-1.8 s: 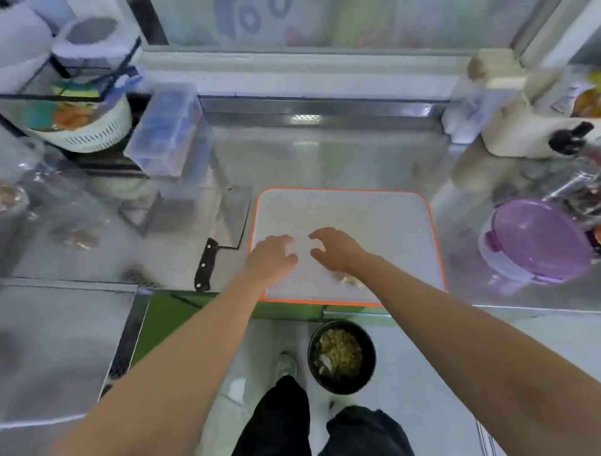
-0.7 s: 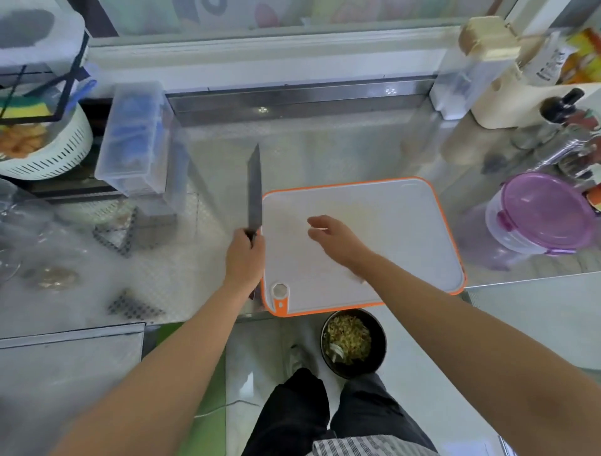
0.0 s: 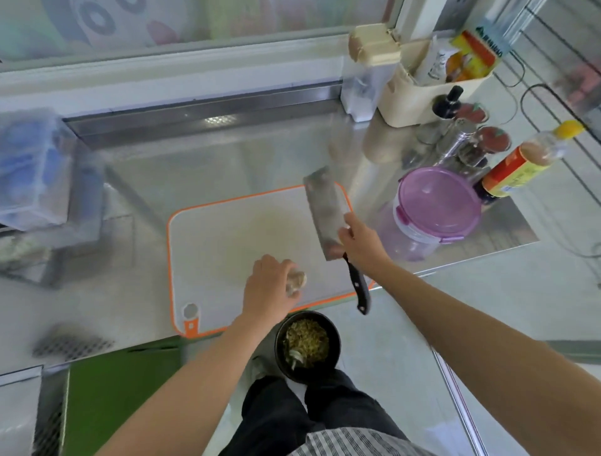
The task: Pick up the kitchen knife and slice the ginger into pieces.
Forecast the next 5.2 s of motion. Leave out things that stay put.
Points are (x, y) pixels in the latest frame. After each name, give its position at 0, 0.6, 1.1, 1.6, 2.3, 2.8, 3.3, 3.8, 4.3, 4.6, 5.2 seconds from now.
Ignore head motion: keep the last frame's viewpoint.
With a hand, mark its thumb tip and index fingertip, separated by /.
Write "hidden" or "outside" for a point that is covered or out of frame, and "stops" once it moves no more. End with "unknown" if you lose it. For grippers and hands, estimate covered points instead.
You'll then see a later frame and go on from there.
cleaver with black handle: (331, 226) (313, 246) (304, 260) (308, 254) (304, 259) (300, 251) (305, 247) (305, 262) (302, 246) (303, 261) (309, 267)
piece of ginger root: (295, 281) (293, 279) (292, 276) (289, 269) (289, 269) (292, 268) (298, 273) (301, 274) (295, 273) (287, 273) (287, 274)
left hand: (295, 287)/(292, 267) (289, 278)/(277, 268) (299, 275)/(280, 265) (305, 276)/(281, 261) (304, 277)/(287, 265) (296, 281)/(283, 253) (298, 278)/(296, 270) (299, 277)/(300, 268) (284, 283)/(287, 271) (277, 273)/(269, 268) (288, 272)/(275, 270)
right hand: (344, 230)/(341, 228) (336, 263)/(332, 262) (326, 278)/(325, 276) (332, 272)/(333, 271) (333, 273)/(324, 267) (324, 270)/(323, 271) (336, 265)/(340, 269) (337, 268)/(333, 266) (329, 263)/(332, 267) (328, 277)/(333, 281) (334, 281)/(337, 285)

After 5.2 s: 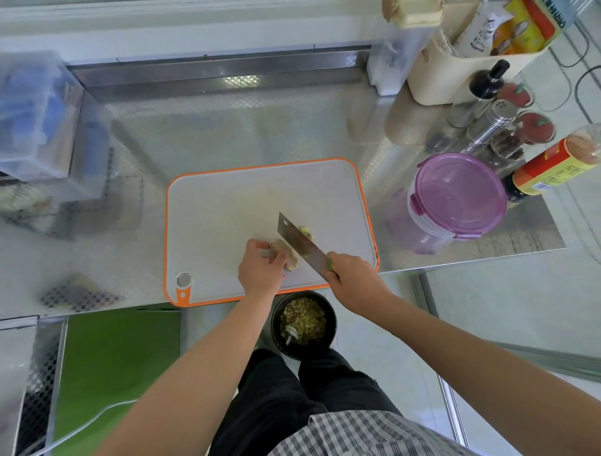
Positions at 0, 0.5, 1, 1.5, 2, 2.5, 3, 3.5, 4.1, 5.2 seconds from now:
cleaver with black handle: (308, 249) (304, 247) (299, 247) (303, 237) (304, 236) (302, 240) (299, 240) (302, 230) (304, 242) (284, 222)
piece of ginger root: (285, 254) (274, 245) (273, 246) (281, 246) (281, 247) (282, 247) (283, 245) (279, 247) (278, 244) (270, 240)
left hand: (286, 252)/(272, 248) (276, 242)/(262, 239) (274, 245)/(261, 240) (283, 244)/(276, 230) (285, 252)/(278, 246) (283, 250)/(278, 244) (283, 252)/(280, 245) (266, 256)/(270, 232) (286, 250)/(269, 247) (272, 233)/(265, 245)
right hand: (332, 267)/(335, 272) (331, 263)/(335, 265) (328, 267)/(331, 272) (326, 258)/(331, 261) (331, 253)/(336, 258) (329, 257)/(332, 258) (328, 258)/(329, 262) (324, 250)/(328, 255) (329, 259)/(334, 262) (299, 245)/(300, 247)

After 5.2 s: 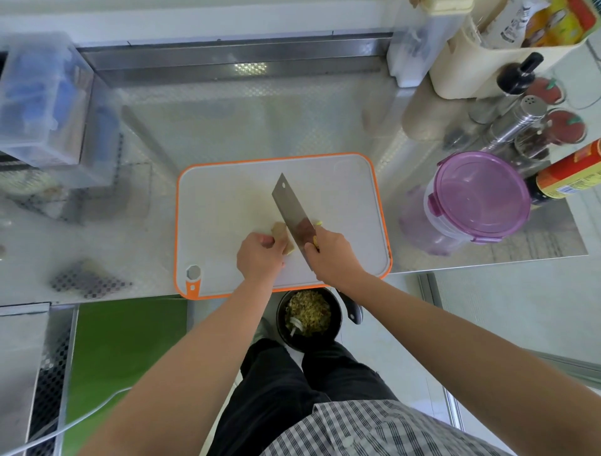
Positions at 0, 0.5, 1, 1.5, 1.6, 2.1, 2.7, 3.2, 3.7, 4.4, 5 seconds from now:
cleaver with black handle: (297, 218) (295, 218) (289, 218) (318, 207) (331, 200) (306, 216) (342, 207) (354, 236) (276, 246) (224, 227) (241, 224)
piece of ginger root: (282, 236) (281, 236) (281, 235) (269, 230) (265, 232) (243, 245) (233, 248) (237, 241) (203, 249) (187, 251) (199, 247)
left hand: (283, 229)/(276, 241) (283, 230)/(277, 243) (284, 230)/(276, 247) (278, 233)/(258, 234) (274, 232)/(257, 235) (247, 241)/(241, 245) (235, 243)/(233, 250) (239, 241)/(240, 246) (203, 244)/(209, 254) (188, 251)/(190, 251) (198, 248)/(199, 247)
right hand: (311, 243)/(312, 244) (308, 244)/(310, 242) (303, 244)/(304, 238) (332, 230)/(339, 240) (345, 229)/(349, 236) (323, 247)/(320, 242) (349, 239)/(348, 231) (353, 253)/(361, 247) (282, 264)/(291, 255) (242, 249)/(240, 237) (262, 241)/(261, 231)

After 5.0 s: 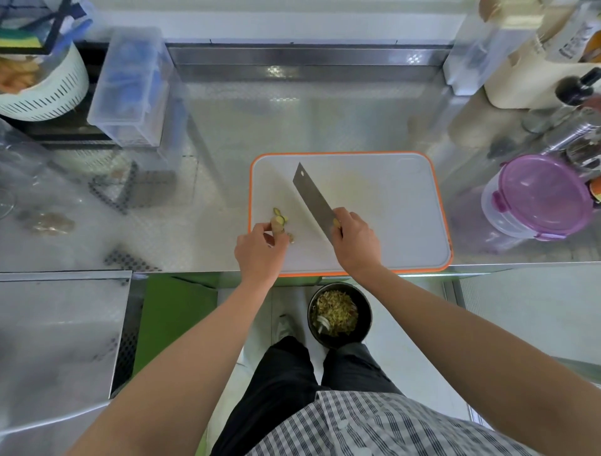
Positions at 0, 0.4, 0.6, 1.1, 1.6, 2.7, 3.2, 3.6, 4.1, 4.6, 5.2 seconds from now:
cleaver with black handle: (318, 207) (386, 208) (399, 211) (392, 215) (392, 219) (395, 210) (394, 213) (381, 207) (390, 209) (374, 204) (387, 208)
piece of ginger root: (278, 226) (344, 228) (368, 228) (360, 236) (366, 234) (375, 226) stops
left hand: (279, 227)/(276, 227) (342, 235)/(344, 220) (361, 233)/(361, 218) (348, 235)/(359, 212) (359, 244)/(366, 227) (371, 227)/(376, 224) (370, 227)/(377, 224) (374, 226)/(380, 226) (370, 228)/(377, 225) (374, 227)/(378, 228) (369, 232)/(372, 231)
right hand: (338, 224)/(335, 215) (403, 230)/(398, 219) (418, 234)/(412, 224) (408, 239)/(410, 241) (408, 243)/(413, 246) (417, 234)/(414, 229) (418, 239)/(420, 236) (401, 233)/(401, 231) (413, 234)/(415, 230) (395, 233)/(393, 230) (410, 232)/(412, 230)

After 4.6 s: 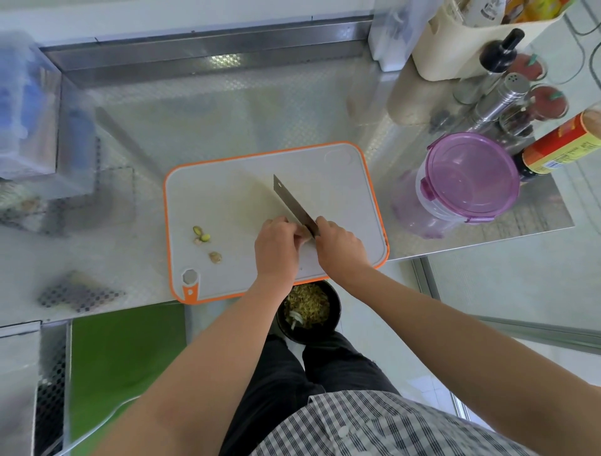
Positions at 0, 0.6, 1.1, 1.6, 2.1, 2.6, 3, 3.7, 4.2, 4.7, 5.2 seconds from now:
left hand: (301, 234)/(307, 235) (298, 240)/(302, 238) (300, 236)/(302, 237) (297, 237)/(300, 236) (301, 235)/(301, 238) (297, 237)/(298, 232) (300, 236)/(298, 232) (299, 238)/(295, 233) (301, 235)/(295, 234) (300, 236)/(298, 237) (301, 237)/(301, 236)
right hand: (323, 238)/(322, 234) (335, 238)/(335, 236) (329, 238)/(326, 235) (331, 235)/(333, 234) (330, 241)/(323, 235) (327, 233)/(331, 234) (333, 243)/(329, 239) (320, 230)/(322, 229) (331, 241)/(326, 236) (330, 241)/(327, 239) (319, 237)/(315, 232)

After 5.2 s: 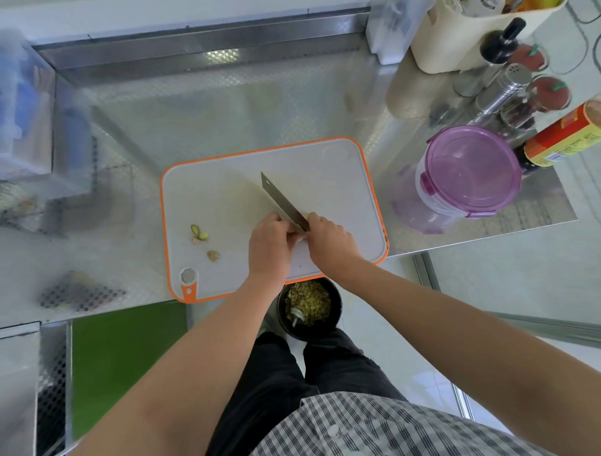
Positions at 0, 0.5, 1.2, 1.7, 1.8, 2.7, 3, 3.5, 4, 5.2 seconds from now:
cleaver with black handle: (288, 207) (299, 211) (292, 210) (298, 215) (299, 216) (300, 206) (296, 212) (298, 218) (308, 195) (297, 216)
right hand: (317, 234)/(313, 229) (321, 231)/(327, 232) (318, 236)/(316, 232) (328, 241)/(327, 240) (329, 241)/(327, 241) (321, 229)/(328, 230) (323, 235)/(322, 229) (321, 241)/(322, 238) (326, 221)/(332, 227) (325, 238)/(324, 237)

